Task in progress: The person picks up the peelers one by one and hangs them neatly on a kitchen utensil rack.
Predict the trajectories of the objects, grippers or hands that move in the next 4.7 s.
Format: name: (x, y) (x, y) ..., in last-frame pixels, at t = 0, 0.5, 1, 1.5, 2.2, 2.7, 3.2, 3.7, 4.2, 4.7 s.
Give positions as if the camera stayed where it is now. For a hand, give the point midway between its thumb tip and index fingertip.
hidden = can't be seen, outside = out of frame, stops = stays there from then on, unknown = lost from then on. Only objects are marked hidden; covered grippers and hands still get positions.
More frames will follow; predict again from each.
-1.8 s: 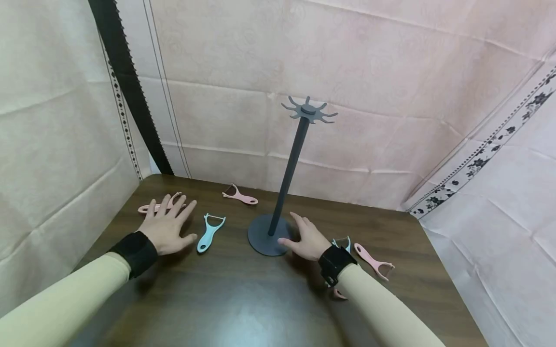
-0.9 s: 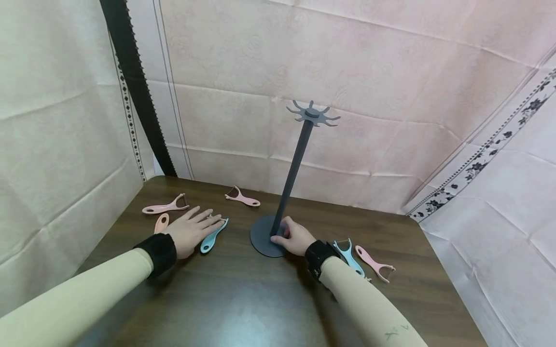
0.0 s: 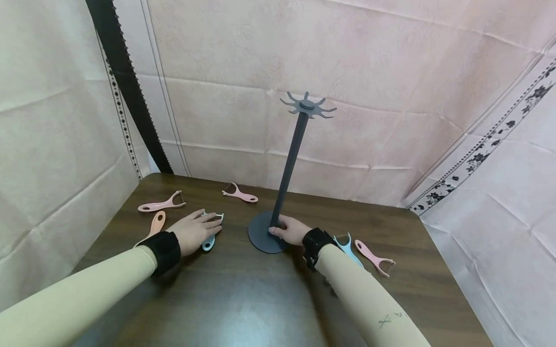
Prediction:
light blue peeler: (211, 238) (212, 235) (215, 235) (218, 235) (231, 185) (241, 178) (249, 156) (272, 120) (289, 106) (292, 104)
left hand: (210, 233) (208, 231) (208, 229) (205, 233) (227, 190) (238, 183) (246, 161) (269, 124) (285, 113) (290, 113)

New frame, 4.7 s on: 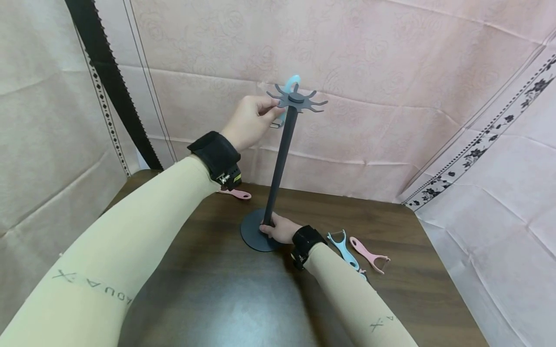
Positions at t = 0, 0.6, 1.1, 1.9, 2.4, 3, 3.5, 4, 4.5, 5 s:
light blue peeler: (286, 98) (287, 110) (286, 116) stops
left hand: (282, 108) (285, 118) (277, 125) (248, 165) (239, 191) (231, 197) (229, 195) (226, 200) (221, 202) (221, 199)

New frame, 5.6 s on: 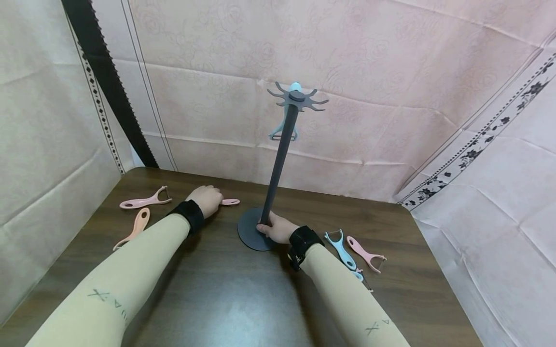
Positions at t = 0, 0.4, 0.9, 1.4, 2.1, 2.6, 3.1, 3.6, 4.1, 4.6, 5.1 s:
pink peeler: (225, 202) (221, 200) (224, 181) (240, 143) (254, 109) (264, 99) (269, 103) (270, 108) (272, 109) (269, 112) (276, 117)
left hand: (215, 204) (212, 202) (220, 186) (238, 148) (252, 119) (263, 107) (265, 111) (266, 119) (268, 126) (255, 131) (225, 140)

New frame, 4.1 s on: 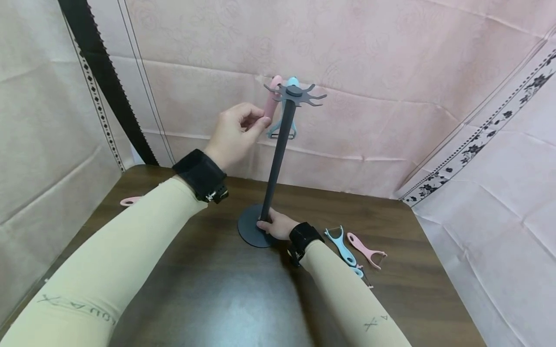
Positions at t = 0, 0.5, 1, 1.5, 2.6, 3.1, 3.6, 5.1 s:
pink peeler: (130, 200) (130, 200) (130, 200) (130, 200) hidden hidden hidden (239, 152)
left hand: (266, 122) (252, 127) (223, 137) (171, 164) unknown

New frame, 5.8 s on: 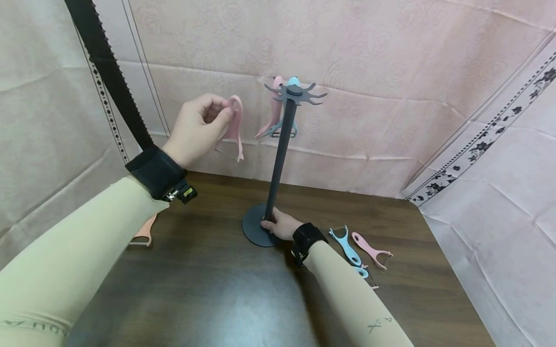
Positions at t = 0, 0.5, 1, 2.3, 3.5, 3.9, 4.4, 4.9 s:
pink peeler: (234, 126) (249, 112) (254, 110) (264, 111) (269, 115) stops
left hand: (230, 110) (246, 94) (252, 90) (261, 90) (230, 120) (194, 157) (156, 205) (148, 227)

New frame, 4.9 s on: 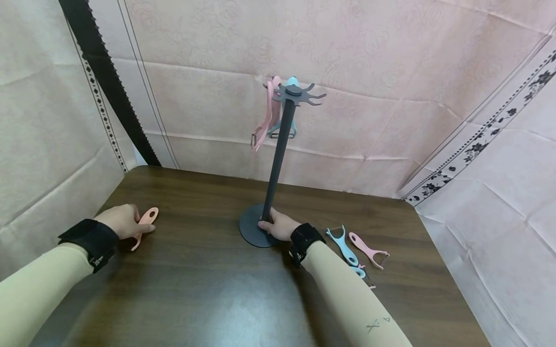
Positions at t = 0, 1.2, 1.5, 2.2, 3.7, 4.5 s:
orange peeler: (144, 225) (149, 231) (151, 232) (181, 201) (259, 126) (274, 128)
left hand: (143, 228) (144, 235) (145, 234) (176, 198) (248, 124) (261, 128)

